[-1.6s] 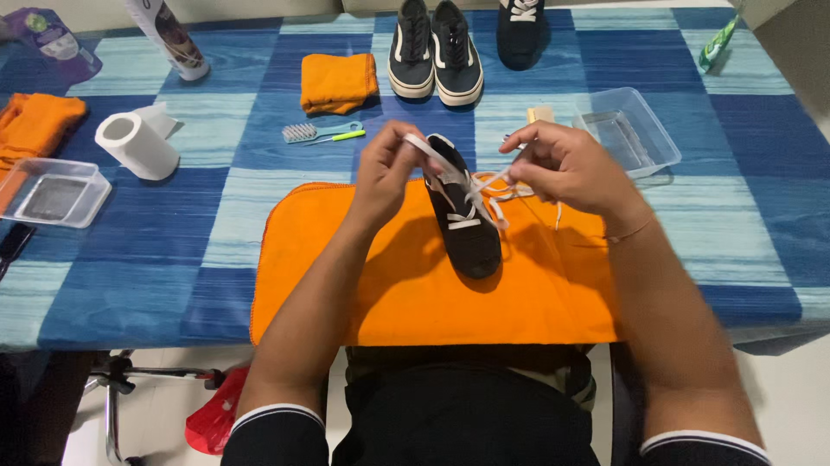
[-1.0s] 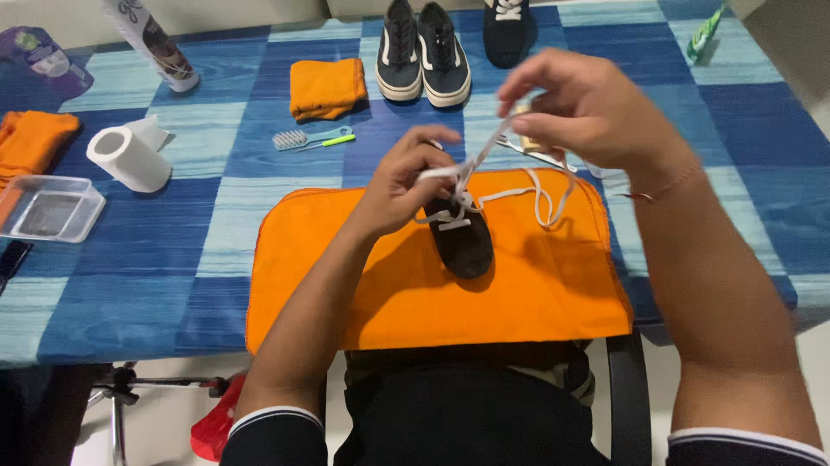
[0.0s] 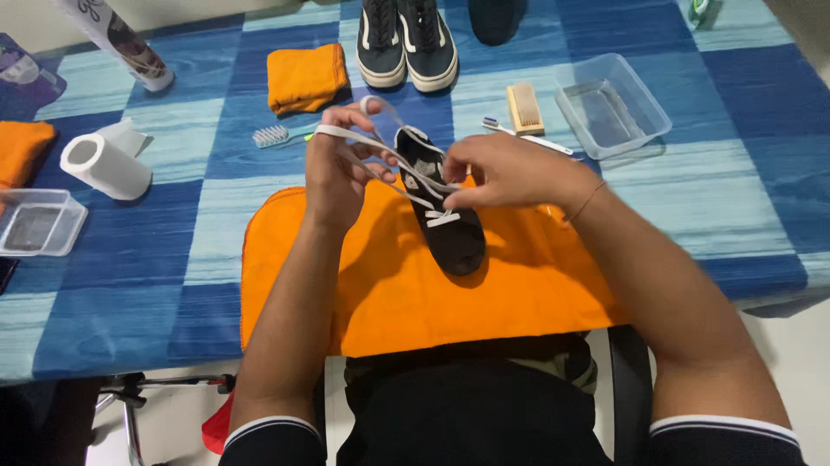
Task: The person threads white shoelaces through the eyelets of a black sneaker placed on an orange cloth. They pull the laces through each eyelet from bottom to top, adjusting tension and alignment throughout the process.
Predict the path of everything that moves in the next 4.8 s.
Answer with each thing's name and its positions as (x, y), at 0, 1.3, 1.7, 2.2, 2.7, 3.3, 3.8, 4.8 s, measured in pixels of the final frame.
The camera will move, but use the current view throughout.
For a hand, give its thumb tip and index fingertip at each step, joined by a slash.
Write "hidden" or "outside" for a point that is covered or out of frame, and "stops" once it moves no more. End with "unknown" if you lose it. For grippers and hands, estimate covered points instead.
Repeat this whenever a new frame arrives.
white shoelace: (412, 175) (448, 207) (443, 204) (445, 200) (444, 196) (456, 210) (454, 214) (451, 207)
left hand: (331, 116)/(367, 129) (435, 204)/(432, 202) (426, 212)/(424, 211) (446, 208)/(437, 208) (437, 209)/(431, 212) (438, 203)/(433, 223) (441, 184)/(429, 183) (443, 185)/(431, 183)
right hand: (448, 204)/(454, 185) (460, 204)/(467, 204) (453, 201)/(458, 199) (445, 185)/(444, 183) (443, 188)/(442, 177) (462, 194)/(456, 205) (452, 205)/(450, 204) (457, 197)/(464, 194)

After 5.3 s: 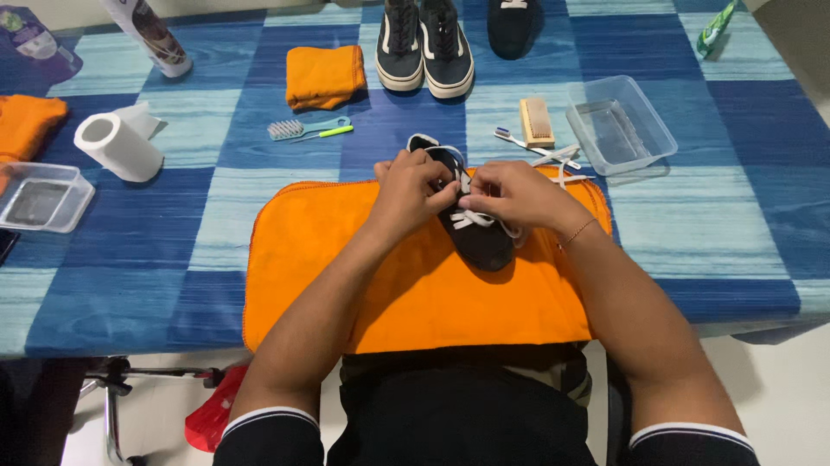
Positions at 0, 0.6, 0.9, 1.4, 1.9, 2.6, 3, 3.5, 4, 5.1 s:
white shoelace: (475, 214) (472, 215) (503, 205) (463, 214) (480, 213) (493, 218) (475, 219) (467, 197) (501, 191) (512, 177)
left hand: (460, 189)/(448, 186) (460, 183)/(447, 185) (451, 179)/(437, 182) (452, 182)/(439, 184) (456, 181)/(446, 181) (449, 174)/(443, 172) (455, 216)/(460, 198) (446, 182)/(450, 161) (461, 207)/(467, 187) (485, 190)/(480, 140)
right hand: (466, 208)/(480, 201) (458, 203)/(475, 201) (602, 144)/(598, 165) (457, 200)/(472, 205) (469, 196)/(480, 190) (503, 184)/(509, 189) (478, 225)/(475, 211) (491, 184)/(480, 175) (521, 155)/(527, 164) (561, 127)/(567, 106)

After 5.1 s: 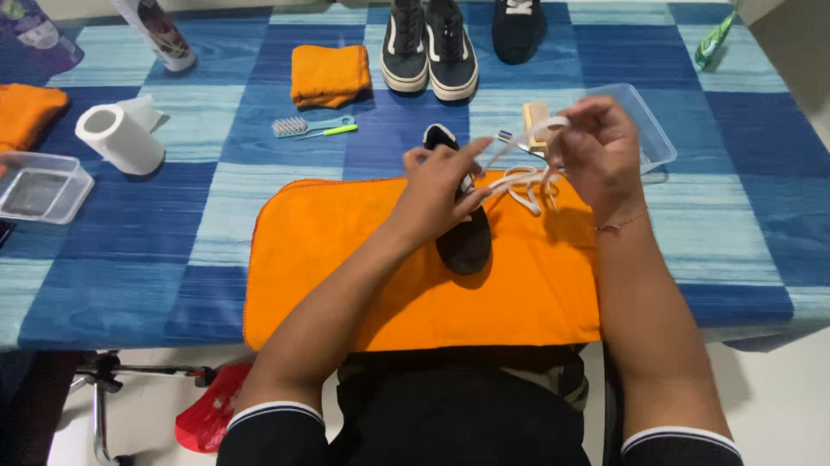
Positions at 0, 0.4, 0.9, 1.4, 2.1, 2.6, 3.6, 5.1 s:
white shoelace: (516, 179) (490, 185) (449, 196) (474, 190) (489, 184) (462, 152) (478, 199) (459, 208)
left hand: (490, 191)/(486, 141) (424, 145)/(436, 137) (447, 161)/(455, 153) (456, 208)/(464, 192) (474, 215)/(484, 190) (411, 147)/(406, 167) (388, 161)/(363, 185) (447, 177)/(459, 161)
right hand: (566, 131)/(572, 110) (552, 154)/(543, 129) (472, 219)/(476, 212) (499, 164)/(499, 156) (492, 163)/(496, 150) (645, 104)/(660, 95) (706, 78)/(686, 93) (470, 211)/(458, 196)

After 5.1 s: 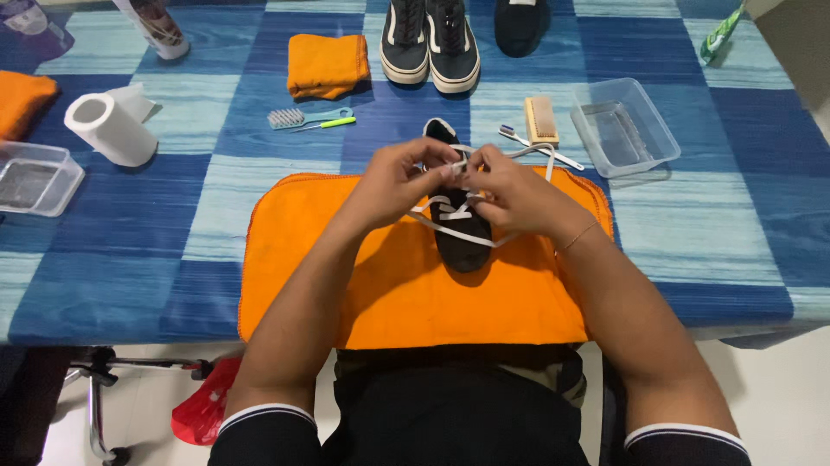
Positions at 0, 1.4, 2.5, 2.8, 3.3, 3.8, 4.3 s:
white shoelace: (459, 202) (463, 215) (469, 203) (487, 216) (482, 226) stops
left hand: (448, 170)/(460, 154) (456, 202)/(460, 199) (457, 173)/(465, 185) (469, 202)/(459, 187) (474, 209)/(470, 187) (463, 212)/(472, 191) (463, 208)/(467, 194)
right hand: (471, 205)/(459, 190) (480, 217)/(472, 208) (533, 150)/(536, 157) (550, 134)/(546, 141) (495, 216)/(485, 206) (491, 201)/(478, 190) (486, 199)/(478, 194)

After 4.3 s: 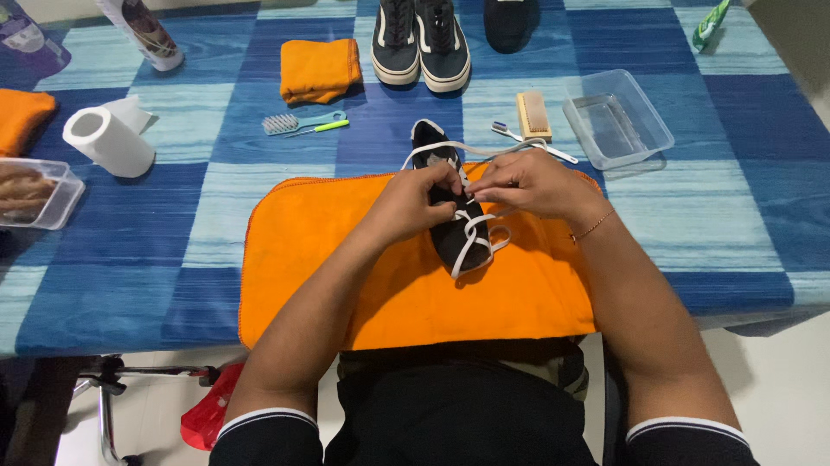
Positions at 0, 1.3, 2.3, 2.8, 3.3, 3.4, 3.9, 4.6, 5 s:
white shoelace: (472, 220) (468, 223) (461, 221) (448, 211) (458, 218) (459, 219) (457, 218) (443, 202) (451, 204)
left hand: (456, 206)/(459, 192) (446, 198)/(462, 178) (438, 188)/(441, 149) (393, 136)/(379, 119) (437, 180)/(449, 168) (450, 196)/(453, 180) (447, 181)/(437, 183) (369, 118)/(365, 132) (391, 142)/(380, 143)

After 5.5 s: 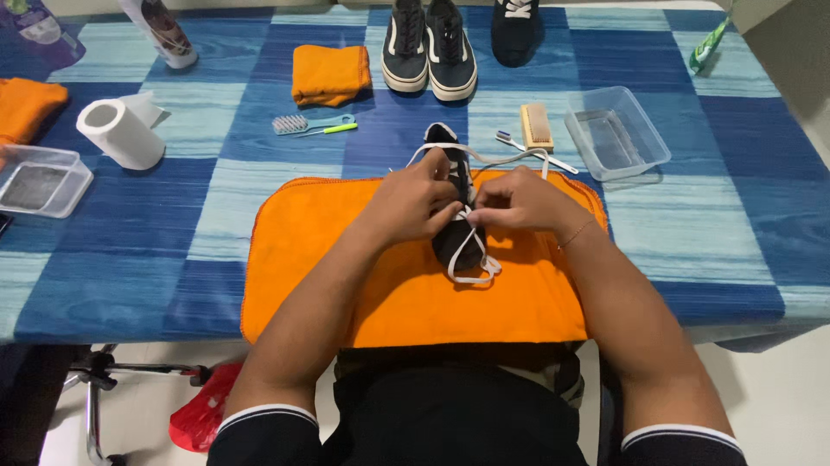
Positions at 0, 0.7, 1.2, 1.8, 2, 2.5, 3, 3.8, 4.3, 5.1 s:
white shoelace: (469, 221) (484, 204) (479, 208) (487, 191) (512, 177) (497, 188) (447, 195) (468, 212) (438, 183) (469, 206)
left hand: (460, 206)/(447, 206) (457, 205)/(449, 203) (459, 196)/(454, 198) (454, 184)/(449, 192) (456, 190)/(446, 197) (459, 199)/(450, 199) (422, 176)/(414, 177) (466, 203)/(456, 200) (346, 113)/(357, 116) (462, 200)/(454, 196)
right hand: (470, 218)/(483, 216) (497, 175)/(486, 174) (483, 216)/(484, 202) (509, 192)/(500, 184) (654, 116)/(620, 86) (527, 134)/(530, 122) (481, 191)/(480, 187) stops

